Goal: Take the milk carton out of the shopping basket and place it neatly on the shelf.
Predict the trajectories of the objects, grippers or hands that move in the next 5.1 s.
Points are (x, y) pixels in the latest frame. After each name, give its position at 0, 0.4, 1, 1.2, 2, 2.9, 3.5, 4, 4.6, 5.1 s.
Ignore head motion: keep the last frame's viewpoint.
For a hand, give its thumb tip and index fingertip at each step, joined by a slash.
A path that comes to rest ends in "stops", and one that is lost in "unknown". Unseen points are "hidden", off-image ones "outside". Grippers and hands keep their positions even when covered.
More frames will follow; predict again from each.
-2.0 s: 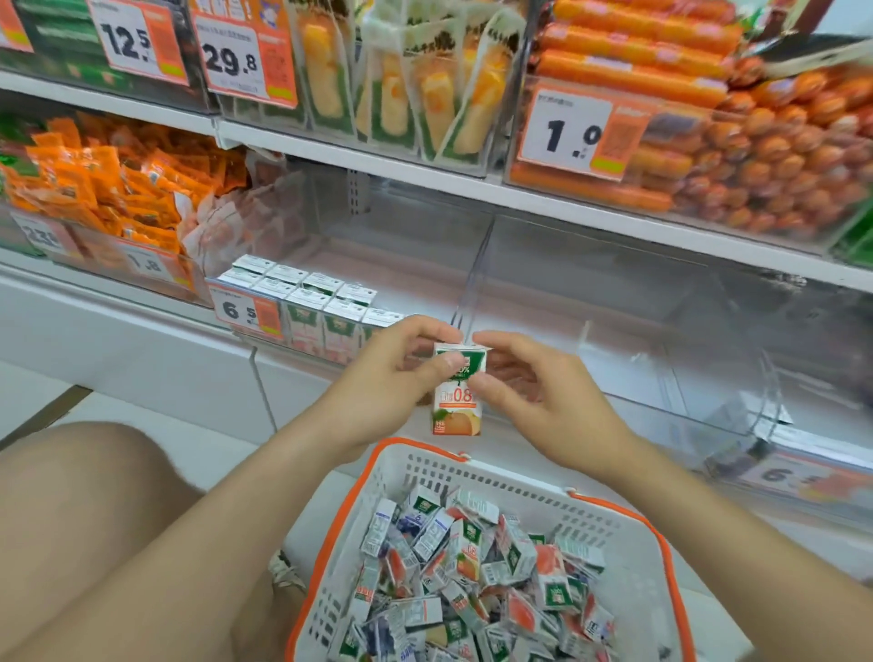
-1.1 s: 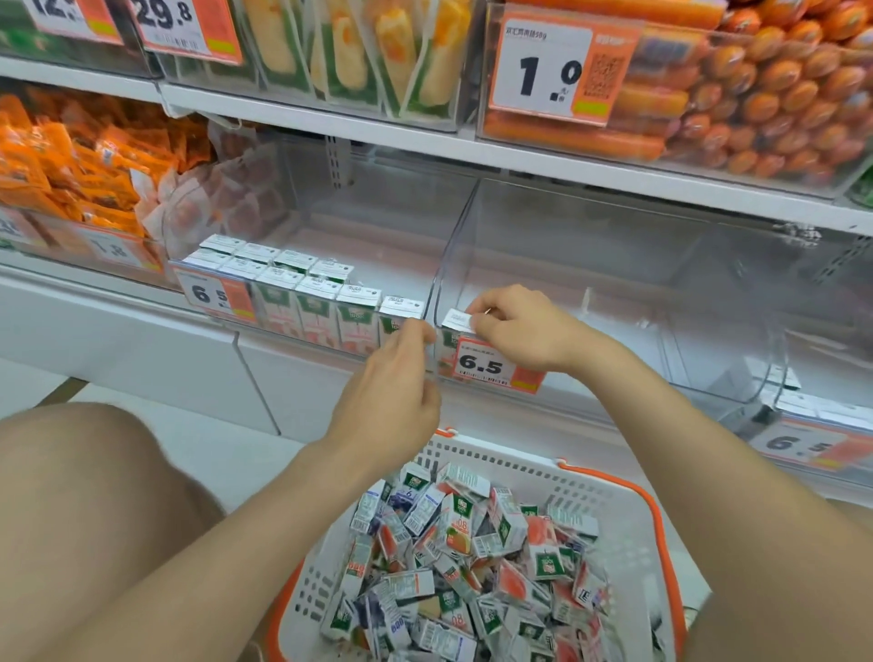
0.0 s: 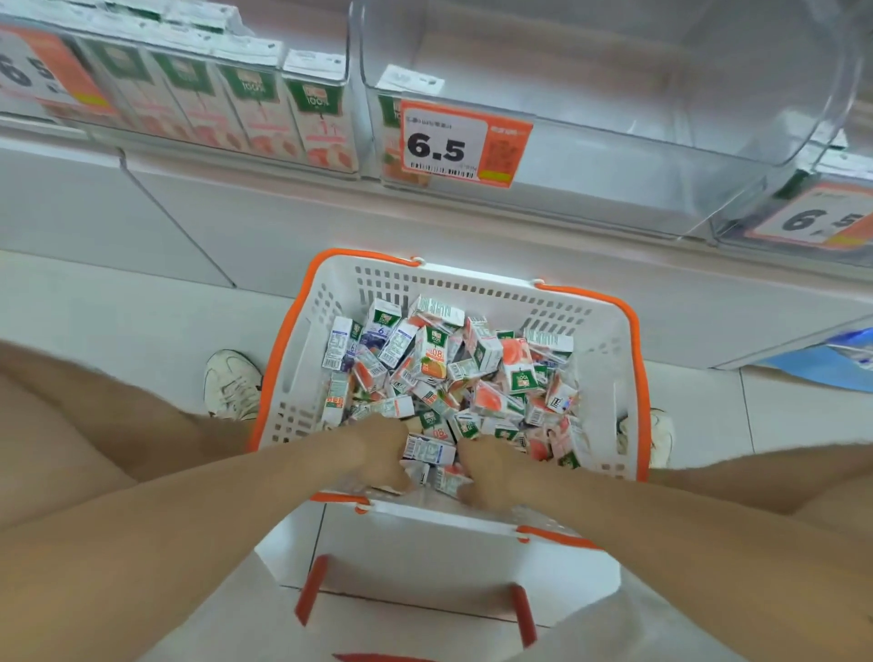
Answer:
pink peach juice carton: hidden hidden (455, 310) (406, 217) (244, 11) (251, 22) stops
pink peach juice carton: hidden (406, 432) (374, 314) (331, 248) (215, 92) outside (310, 31) stops
left hand: (406, 483)/(387, 463) (422, 387)/(386, 391) (408, 230)/(338, 277) (350, 172)/(287, 218) (194, 16)/(155, 79) (255, 126)/(277, 42) (279, 155)/(286, 154) (365, 397)/(373, 398) (355, 439)/(367, 419) (387, 406)/(376, 383)
right hand: (462, 486)/(471, 474) (461, 407)/(475, 418) (421, 266)/(460, 245) (371, 182)/(400, 143) (274, 20)/(273, 24) outside (325, 96)/(323, 83) (458, 401)/(461, 409) (424, 422)/(424, 394) (415, 369)/(416, 361)

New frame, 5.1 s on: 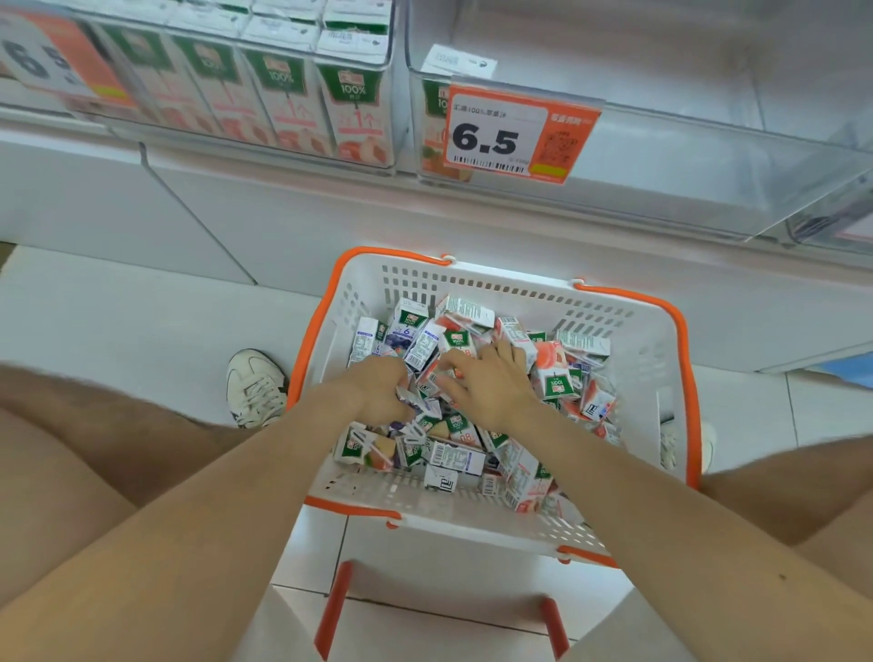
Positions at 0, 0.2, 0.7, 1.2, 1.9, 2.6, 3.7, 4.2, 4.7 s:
orange juice carton: (458, 344) (470, 347) (495, 300) (658, 13) (577, 57) (527, 84) stops
purple grape juice carton: hidden (410, 387) (432, 309) (454, 61) (505, 15) outside hidden outside outside
left hand: (416, 412)/(404, 386) (418, 379)/(399, 387) (442, 334)/(437, 309) (509, 127)/outside (566, 66)/outside outside (795, 217)/(827, 209) (482, 382)/(497, 393) (453, 472)/(453, 444)
right hand: (444, 373)/(445, 364) (454, 363)/(446, 358) (466, 353)/(483, 289) (641, 12)/outside (561, 46)/(571, 100) outside outside (606, 407)/(615, 427) (579, 416)/(532, 374)

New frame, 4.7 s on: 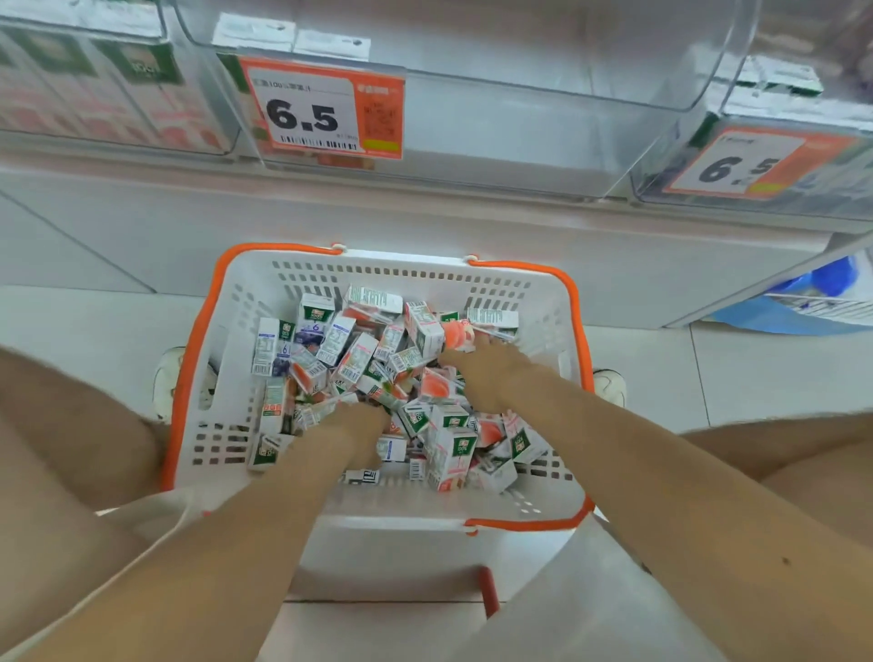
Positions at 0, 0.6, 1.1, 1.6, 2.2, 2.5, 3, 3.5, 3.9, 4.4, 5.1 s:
pink peach juice carton: (460, 336) (440, 337) (386, 281) outside outside outside outside stops
purple grape juice carton: hidden (382, 379) (292, 250) outside outside outside outside outside outside (866, 60) (847, 86)
left hand: (374, 462)/(375, 434) (388, 365)/(378, 380) (300, 227)/(320, 235) outside outside outside outside outside (581, 161)/(627, 131) (666, 202)/(726, 110) (512, 277)/(540, 283)
right hand: (487, 390)/(442, 355) (442, 349)/(460, 304) (382, 246)/(387, 247) outside outside outside outside outside outside outside/(850, 15) (615, 295)/(618, 328)

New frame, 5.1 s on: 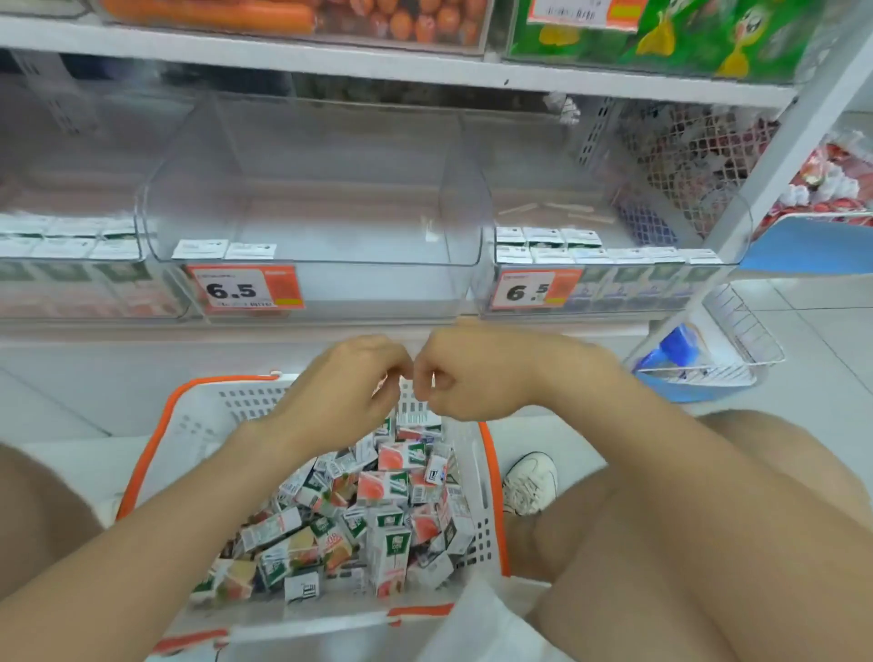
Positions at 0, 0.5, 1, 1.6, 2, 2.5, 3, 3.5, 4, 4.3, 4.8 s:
pink peach juice carton: (436, 467) (435, 467) (434, 466) (362, 408) (315, 357) (168, 290) outside outside stops
pink peach juice carton: (390, 558) (390, 558) (384, 561) (318, 432) (229, 378) (15, 293) outside outside outside outside outside
left hand: (387, 380)/(407, 382) (352, 536)/(360, 531) (391, 545)/(379, 531) (318, 406)/(324, 397) (231, 352)/(234, 338) (26, 266)/(30, 243) outside outside outside outside outside
right hand: (439, 383)/(447, 405) (446, 497)/(441, 502) (459, 546)/(440, 494) (375, 466)/(343, 377) (298, 378)/(321, 316) (156, 298)/(136, 251) outside outside outside outside outside

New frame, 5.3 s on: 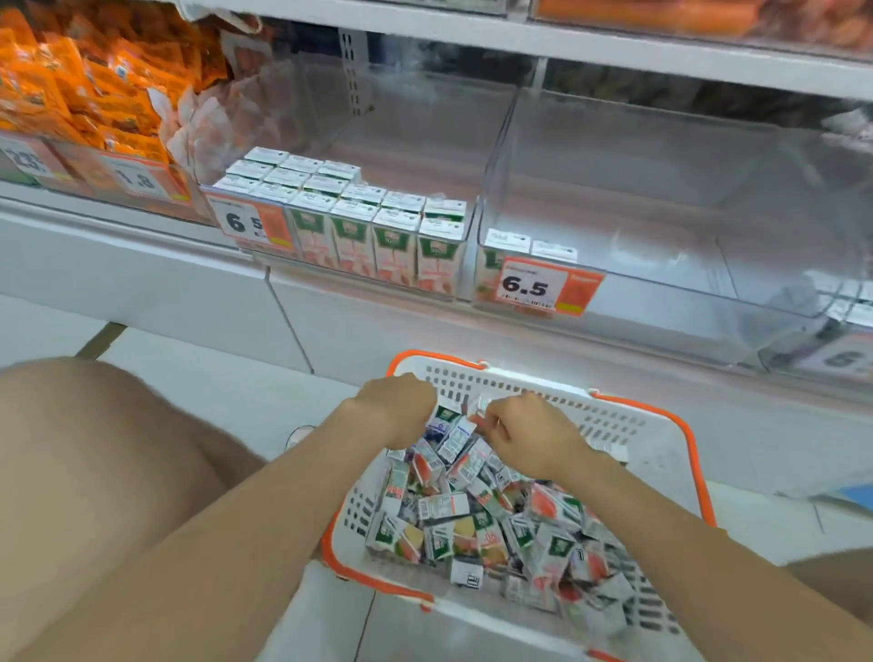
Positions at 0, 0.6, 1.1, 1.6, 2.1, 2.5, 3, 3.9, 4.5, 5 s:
pink peach juice carton: (490, 415) (484, 415) (470, 456) (492, 401) (493, 318) (395, 124) (370, 177) (377, 178) stops
purple grape juice carton: hidden hidden (435, 443) (451, 392) (400, 309) (358, 247) (372, 251) (694, 253) outside outside
left hand: (409, 416)/(417, 416) (404, 442)/(418, 408) (429, 466)/(436, 419) (458, 371)/(466, 361) (411, 291)/(425, 268) (354, 213)/(354, 198) (361, 220)/(371, 202) (701, 190)/(707, 193) outside outside
right hand: (491, 420)/(495, 435) (504, 449)/(497, 408) (469, 466)/(477, 440) (496, 382)/(492, 368) (481, 284)/(482, 276) (401, 133)/(396, 81) (391, 178)/(383, 182) (725, 220)/(714, 199) outside outside

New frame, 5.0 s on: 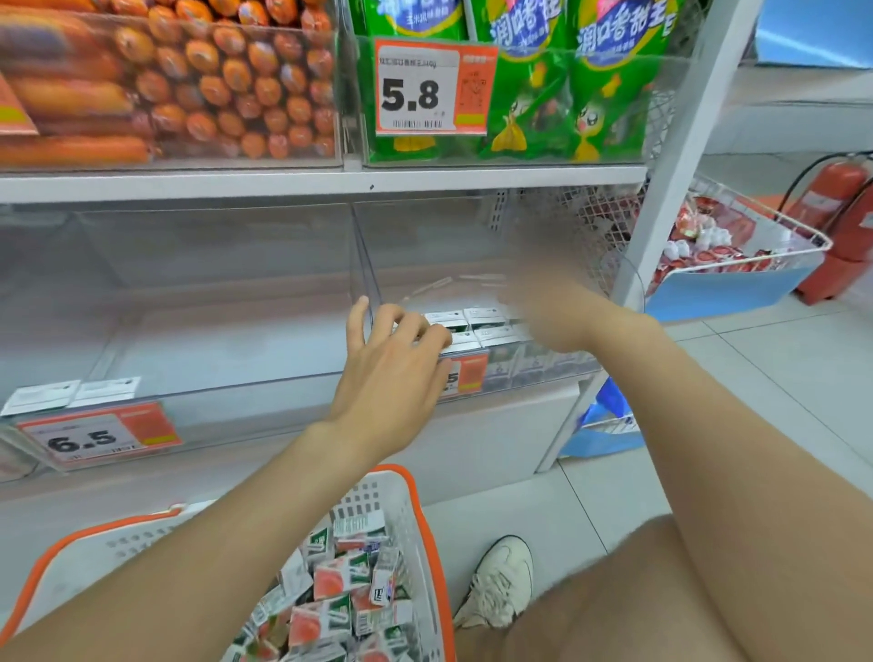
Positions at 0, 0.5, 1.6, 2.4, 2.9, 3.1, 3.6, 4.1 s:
purple grape juice carton: (520, 287) (522, 312) (522, 312) (522, 312) (522, 312) (522, 312) hidden hidden
pink peach juice carton: hidden hidden (368, 598) (282, 554) (96, 495) outside outside hidden
pink peach juice carton: (286, 565) (286, 565) (278, 551) (230, 556) outside outside outside outside
left hand: (444, 359)/(439, 345) (345, 403)/(355, 391) (243, 614)/(299, 542) (212, 545)/(197, 546) outside/(1, 466) outside outside outside
right hand: (543, 312)/(502, 294) (396, 436)/(389, 457) (404, 573)/(370, 570) (250, 533)/(259, 523) (55, 529)/(104, 467) outside outside outside

